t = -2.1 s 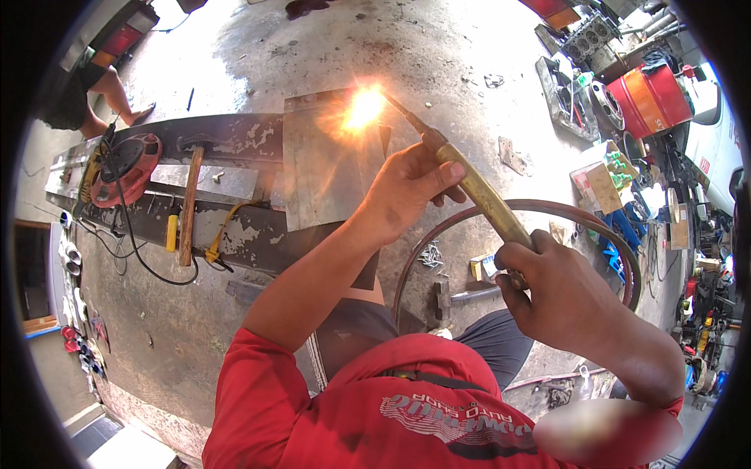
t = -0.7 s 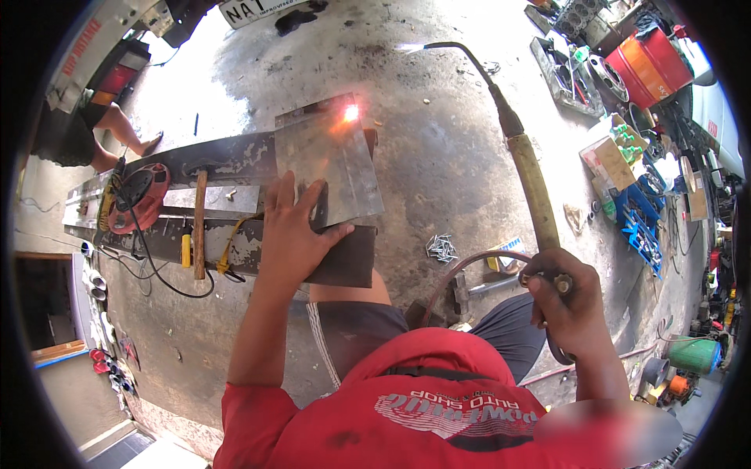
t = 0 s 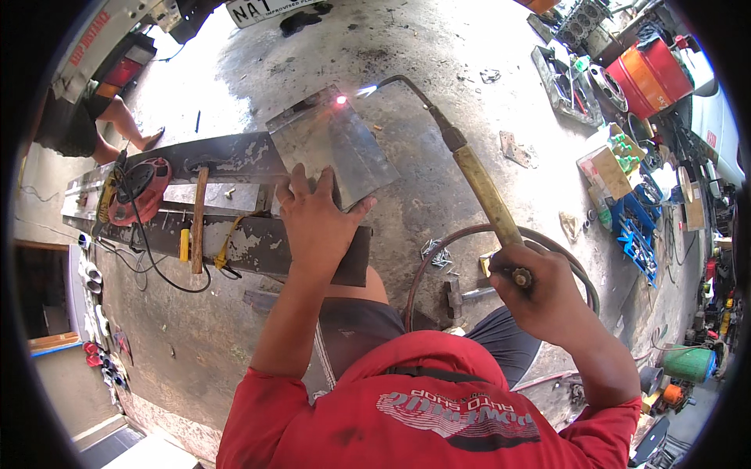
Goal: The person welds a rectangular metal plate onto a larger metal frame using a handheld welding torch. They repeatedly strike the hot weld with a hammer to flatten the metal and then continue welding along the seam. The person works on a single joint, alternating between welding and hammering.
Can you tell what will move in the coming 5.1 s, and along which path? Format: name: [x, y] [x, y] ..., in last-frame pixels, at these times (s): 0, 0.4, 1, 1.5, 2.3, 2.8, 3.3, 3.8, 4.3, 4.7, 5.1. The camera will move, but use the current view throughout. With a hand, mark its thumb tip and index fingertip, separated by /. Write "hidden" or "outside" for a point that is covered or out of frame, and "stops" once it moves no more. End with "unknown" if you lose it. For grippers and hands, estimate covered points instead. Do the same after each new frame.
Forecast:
brass gas welding torch: [469, 166] [453, 165] [443, 173] [443, 176] [443, 176] [444, 177] [445, 177] [445, 178] [444, 178] [444, 179] [465, 186]
left hand: [366, 203]/[324, 173] [430, 211]/[411, 148] [448, 197]/[439, 139] [446, 198]/[442, 139] [444, 199]/[440, 140] [444, 199]/[438, 141] [446, 199]/[440, 139] [447, 199]/[438, 144] [447, 197]/[440, 139] [445, 196]/[439, 140] [459, 206]/[459, 146]
right hand: [495, 282]/[497, 270] [497, 277]/[498, 261] [490, 277]/[494, 262] [489, 281]/[494, 265] [490, 282]/[492, 265] [489, 283]/[492, 265] [489, 282]/[494, 265] [494, 281]/[493, 266] [491, 281]/[494, 265] [489, 280]/[491, 265] [494, 300]/[498, 285]

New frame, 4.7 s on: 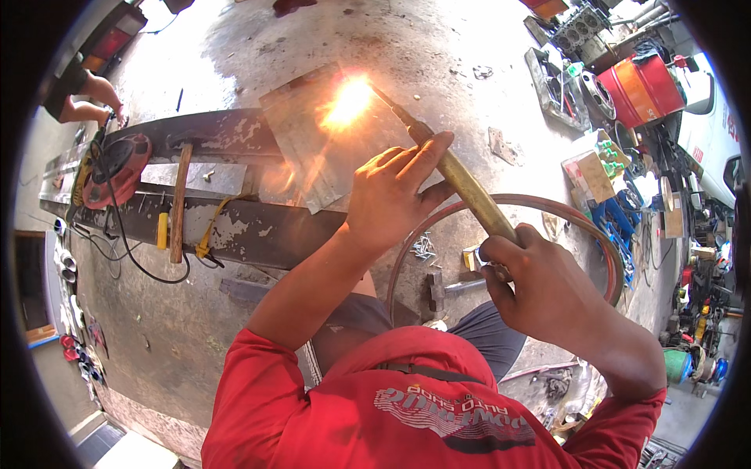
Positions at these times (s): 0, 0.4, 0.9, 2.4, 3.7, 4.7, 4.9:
brass gas welding torch: [454, 171] [476, 180] [491, 205] [478, 189] stops
left hand: [450, 189]/[452, 131] [466, 200]/[477, 139] [477, 228]/[495, 166] [449, 218]/[467, 163] [463, 210]/[482, 159] stops
right hand: [494, 276]/[496, 261] [498, 296]/[502, 280] [518, 320]/[519, 303] [505, 286]/[507, 271] [505, 292]/[508, 277] stops

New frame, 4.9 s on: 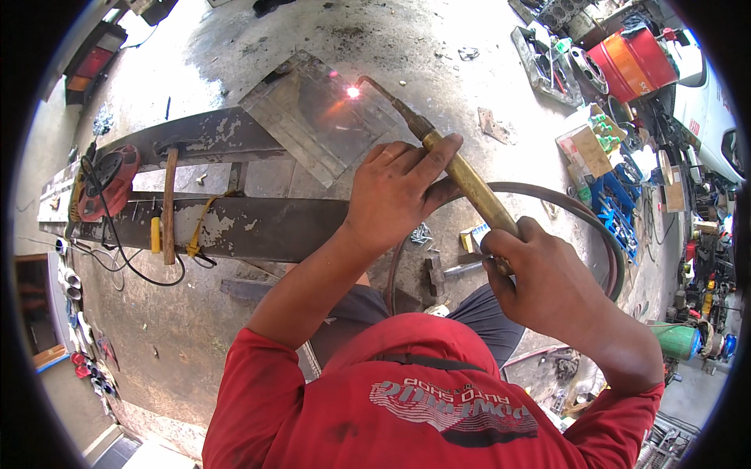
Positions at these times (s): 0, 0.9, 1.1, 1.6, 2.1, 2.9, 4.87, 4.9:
brass gas welding torch: [460, 170] [461, 171] [461, 170] [462, 171] [461, 171] [552, 140] [458, 157] [457, 157]
rectangular metal plate: [318, 116] [318, 116] [318, 116] [318, 116] [318, 116] [313, 79] [308, 111] [307, 111]
left hand: [448, 188]/[460, 134] [456, 189]/[458, 133] [456, 189]/[457, 133] [452, 184]/[466, 133] [459, 190]/[456, 132] [269, 90]/[263, 84] [349, 188]/[339, 160] [357, 188]/[348, 155]
right hand: [495, 271]/[498, 254] [496, 268]/[498, 253] [498, 268]/[499, 254] [498, 268]/[499, 254] [497, 268]/[499, 254] [547, 252]/[544, 245] [495, 269]/[495, 257] [494, 269]/[494, 258]

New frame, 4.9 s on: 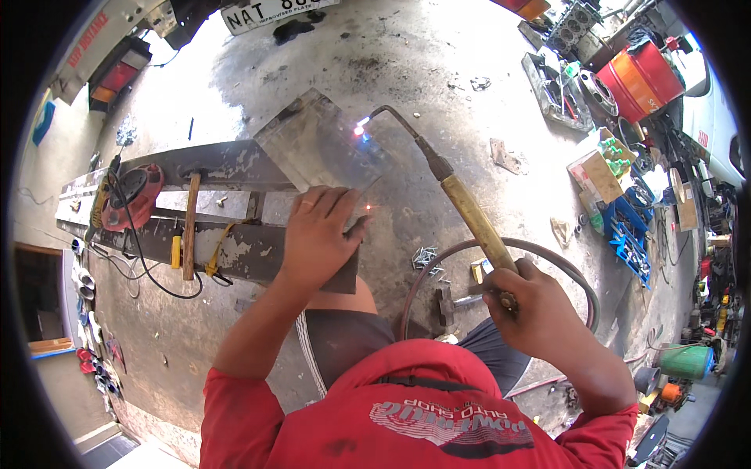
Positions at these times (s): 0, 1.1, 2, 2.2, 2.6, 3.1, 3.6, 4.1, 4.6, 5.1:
brass gas welding torch: [458, 193] [439, 198] [499, 194] [450, 192] [487, 215] [506, 223] [487, 239] [482, 232] [481, 228] [484, 225]
left hand: [366, 221]/[358, 191] [432, 216]/[427, 163] [365, 238]/[360, 200] [410, 254]/[408, 201] [488, 247]/[502, 187] [517, 274]/[533, 222] [503, 290]/[516, 236] [498, 281]/[508, 227] [500, 279]/[511, 221] [502, 277]/[512, 218]
right hand: [491, 300]/[493, 290] [485, 309]/[481, 290] [519, 315]/[526, 300] [490, 299]/[495, 284] [513, 314]/[517, 300] [537, 346]/[544, 331] [537, 358]/[543, 344] [540, 346]/[546, 332] [541, 341]/[548, 328] [542, 338]/[548, 325]

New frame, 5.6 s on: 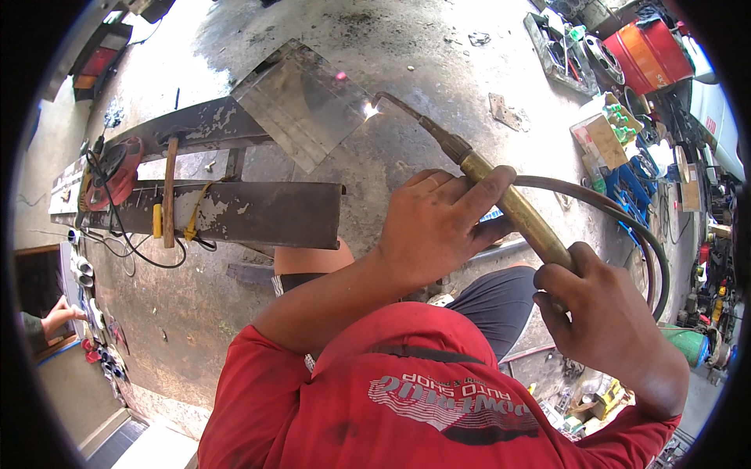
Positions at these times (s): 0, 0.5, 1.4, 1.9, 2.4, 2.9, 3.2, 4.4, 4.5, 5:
right hand: [544, 303]/[551, 291] [547, 304]/[550, 290] [548, 302]/[550, 289] [548, 303]/[549, 289] [547, 302]/[550, 290] [546, 301]/[548, 289] [550, 302]/[552, 290] [555, 303]/[558, 287] stops

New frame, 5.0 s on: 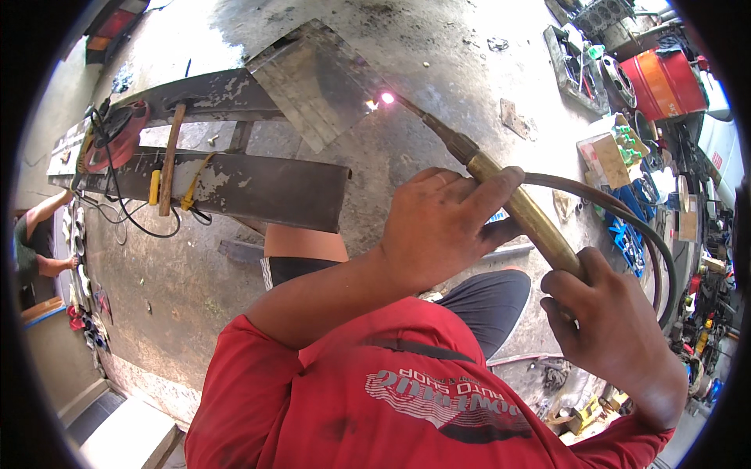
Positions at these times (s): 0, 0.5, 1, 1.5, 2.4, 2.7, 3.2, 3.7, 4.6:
brass gas welding torch: [485, 170] [483, 170] [481, 172] [478, 176] [481, 173] [480, 173] [480, 173] [481, 173] [469, 174]
right hand: [557, 311]/[558, 294] [551, 309]/[555, 293] [549, 311]/[554, 295] [548, 315]/[553, 300] [552, 313]/[555, 299] [554, 313]/[555, 298] [555, 312]/[557, 300] [554, 312]/[557, 300] [558, 324]/[560, 311]

